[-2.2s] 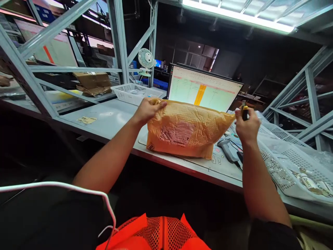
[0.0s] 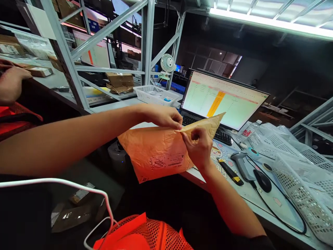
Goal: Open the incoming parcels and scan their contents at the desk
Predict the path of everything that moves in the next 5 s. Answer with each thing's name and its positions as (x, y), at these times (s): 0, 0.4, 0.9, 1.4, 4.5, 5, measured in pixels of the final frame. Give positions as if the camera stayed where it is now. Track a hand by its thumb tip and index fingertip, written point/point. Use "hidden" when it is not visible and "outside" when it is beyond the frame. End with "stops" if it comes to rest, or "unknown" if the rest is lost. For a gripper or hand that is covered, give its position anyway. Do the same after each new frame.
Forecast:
yellow padded mailer: (164, 149) (163, 161) (166, 158) (171, 151) outside outside
left hand: (184, 130)/(175, 127) (193, 139)/(185, 145) (175, 129)/(171, 130) (170, 128)/(171, 122) unknown
right hand: (184, 131)/(186, 137) (187, 136)/(184, 151) (187, 151)/(191, 166) (161, 145)/(166, 141) unknown

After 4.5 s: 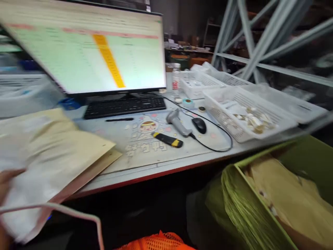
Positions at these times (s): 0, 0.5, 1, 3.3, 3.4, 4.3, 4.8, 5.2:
white plastic garment bags: hidden (57, 163) (59, 168) (92, 169) (92, 172) (85, 179) (103, 176) (60, 190)
gray barcode scanner: (178, 122) (178, 122) hidden (175, 127) (172, 122) (152, 120) (173, 122) hidden

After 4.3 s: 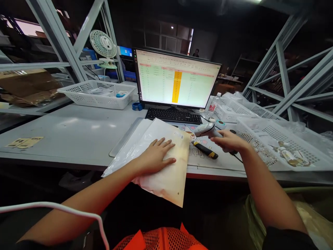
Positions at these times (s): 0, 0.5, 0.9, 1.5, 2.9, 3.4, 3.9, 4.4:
white plastic garment bags: (159, 158) (155, 162) (133, 162) (133, 160) (136, 158) (136, 156) (134, 160) (130, 165)
gray barcode scanner: (208, 131) (208, 135) hidden hidden (213, 140) stops
left hand: (175, 159)/(175, 144) (142, 144)/(132, 133) (121, 143)/(119, 145) (121, 141)/(118, 144) (120, 143)/(119, 144) (119, 143)/(119, 142) (120, 143)/(120, 141) (110, 149)/(119, 150)
right hand: (209, 141)/(214, 141) (210, 141)/(214, 135) (190, 125)/(192, 119) (187, 123)/(185, 119) (183, 128)/(181, 120) (184, 127)/(186, 120) (184, 127)/(184, 117) (166, 141)/(172, 132)

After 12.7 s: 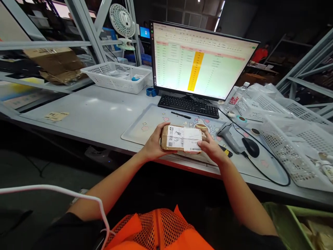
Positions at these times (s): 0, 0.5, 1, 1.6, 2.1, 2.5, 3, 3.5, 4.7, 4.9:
gray barcode scanner: (230, 138) (226, 132) (229, 129) (207, 141) (219, 129) (222, 133) (228, 138) stops
small labeled cardboard box: (182, 139) (172, 138) (172, 137) (171, 136) (171, 138) (170, 137) (178, 140) (180, 141) stops
left hand: (177, 153)/(170, 122) (169, 149)/(160, 126) unknown
right hand: (199, 142)/(197, 129) (225, 137)/(232, 130) (227, 135)/(231, 134) (210, 151)/(209, 147) (219, 137)/(223, 137) (222, 138)/(226, 133) (178, 141)/(181, 127) (196, 130)/(196, 131) (192, 135)/(192, 134) (192, 131)/(193, 133)

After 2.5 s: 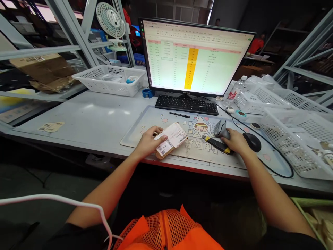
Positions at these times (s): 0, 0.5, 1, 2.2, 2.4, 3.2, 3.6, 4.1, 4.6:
gray barcode scanner: (223, 131) (229, 136) stops
small labeled cardboard box: (171, 140) (179, 143) (181, 144) (183, 146) (183, 144) (178, 153) (179, 156) (179, 156) (178, 152)
left hand: (167, 138)/(161, 137) (176, 147)/(167, 126) (189, 135)/(188, 127) (192, 132)/(189, 132) (192, 135)/(185, 134) (187, 131)/(180, 135) (184, 131)/(178, 135) (184, 131)/(178, 136) (183, 125)/(180, 131)
right hand: (223, 136)/(227, 130) (179, 145)/(181, 130) (197, 132)/(197, 132) (193, 137)/(193, 136) (193, 133)/(194, 135) (185, 131)/(184, 132) (177, 146)/(178, 132) (178, 148)/(179, 134) (177, 145)/(180, 130)

